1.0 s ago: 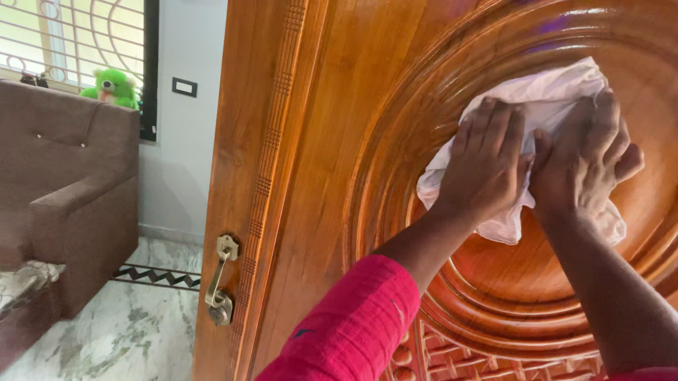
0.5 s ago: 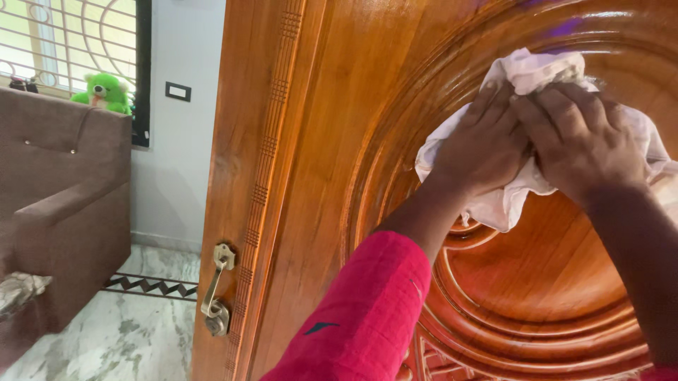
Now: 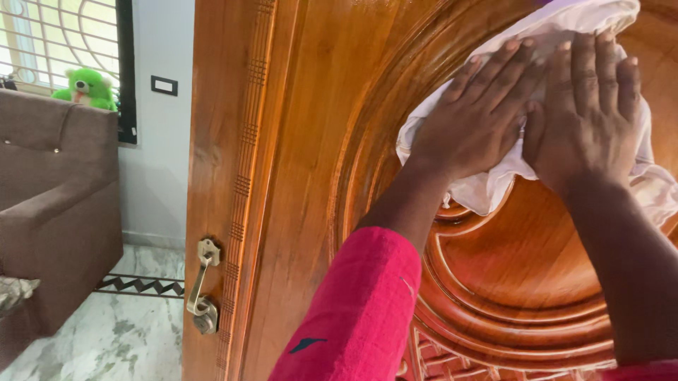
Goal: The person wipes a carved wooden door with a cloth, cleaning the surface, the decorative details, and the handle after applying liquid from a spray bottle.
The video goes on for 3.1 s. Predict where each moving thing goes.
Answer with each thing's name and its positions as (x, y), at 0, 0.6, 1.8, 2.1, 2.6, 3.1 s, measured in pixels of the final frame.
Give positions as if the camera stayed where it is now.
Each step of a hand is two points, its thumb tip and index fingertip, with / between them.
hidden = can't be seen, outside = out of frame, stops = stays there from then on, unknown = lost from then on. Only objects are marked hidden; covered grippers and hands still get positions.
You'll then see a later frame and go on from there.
white cloth: (530, 111) (507, 155) (519, 118) (529, 116) (569, 121) (585, 130)
left hand: (520, 115)/(536, 63) (492, 152)/(507, 109) (503, 132)/(513, 69) (505, 128)/(517, 62) (548, 124)/(574, 59) (567, 132)/(605, 71)
right hand: (533, 106)/(563, 45) (506, 142)/(532, 103) (519, 114)/(531, 70) (522, 109)/(536, 53) (560, 111)/(589, 58) (595, 128)/(637, 78)

